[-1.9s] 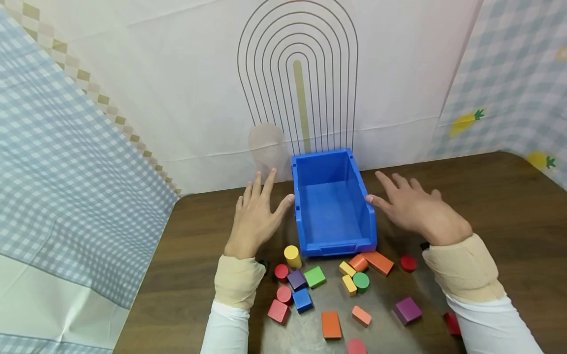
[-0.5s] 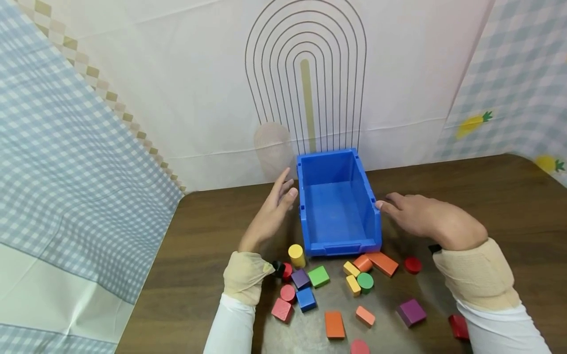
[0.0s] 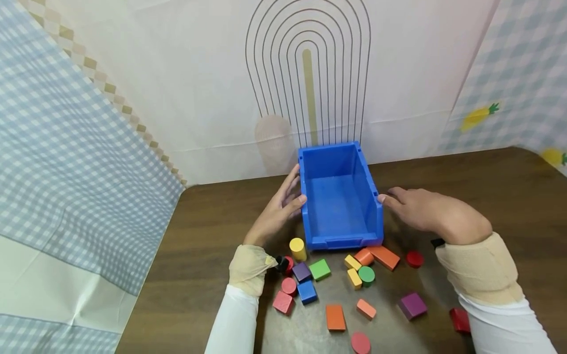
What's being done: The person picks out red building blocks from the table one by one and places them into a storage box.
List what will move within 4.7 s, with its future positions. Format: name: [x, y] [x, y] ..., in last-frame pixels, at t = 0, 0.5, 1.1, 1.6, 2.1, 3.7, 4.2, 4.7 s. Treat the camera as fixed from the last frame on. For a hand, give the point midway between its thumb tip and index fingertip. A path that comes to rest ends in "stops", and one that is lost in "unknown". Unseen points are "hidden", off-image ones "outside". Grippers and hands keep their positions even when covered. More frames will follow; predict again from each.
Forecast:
small dark red round block: [415, 259] [415, 259] [415, 259] [415, 259] [413, 257] hidden hidden [403, 257]
left hand: [304, 180] [312, 189] stops
right hand: [388, 195] [386, 194] [391, 191] [398, 230] [409, 258] [409, 263] stops

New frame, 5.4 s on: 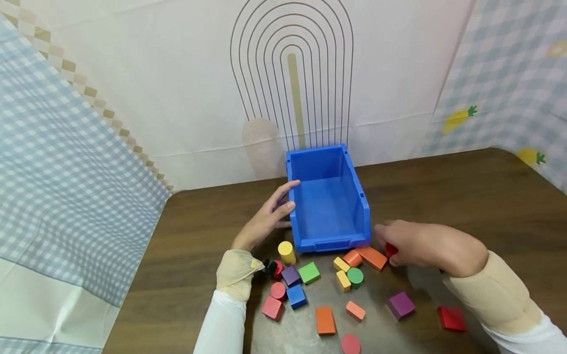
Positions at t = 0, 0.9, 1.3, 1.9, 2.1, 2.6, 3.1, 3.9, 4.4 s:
small dark red round block: [392, 250] [370, 239] [360, 229] [352, 216] [350, 214] [347, 211] [343, 210] [336, 198] [331, 188]
right hand: [388, 255] [366, 247] [358, 237] [355, 223] [354, 221] [348, 218] [345, 215] [338, 205] [333, 193]

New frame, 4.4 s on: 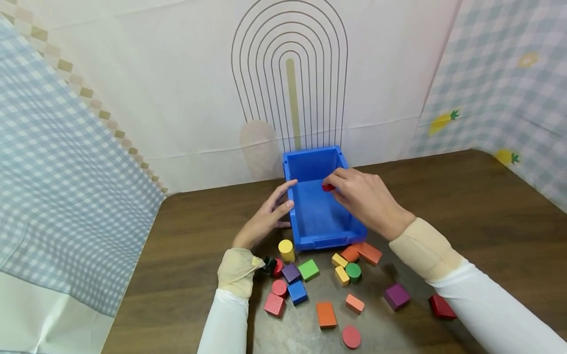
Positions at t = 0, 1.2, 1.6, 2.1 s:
small dark red round block: [329, 187] [302, 178] [302, 177] [298, 167]
right hand: [330, 191] [304, 181] [302, 178] [299, 167]

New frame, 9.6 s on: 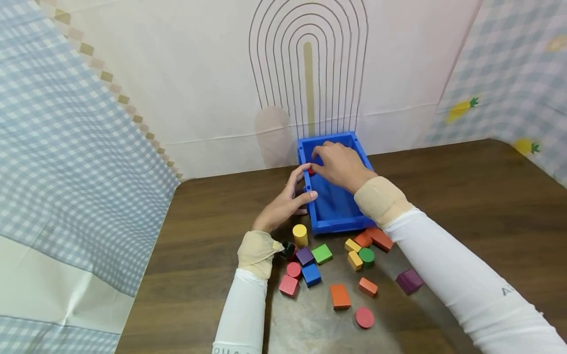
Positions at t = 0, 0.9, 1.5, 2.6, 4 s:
right hand: [313, 163] [335, 174] [342, 185] [342, 199] [345, 234]

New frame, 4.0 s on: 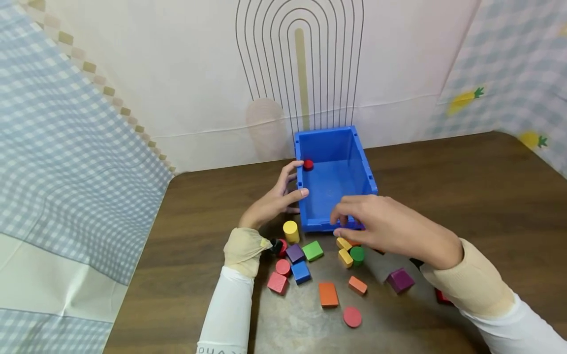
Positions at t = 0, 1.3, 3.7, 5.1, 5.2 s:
right hand: [335, 233] [351, 320] unknown

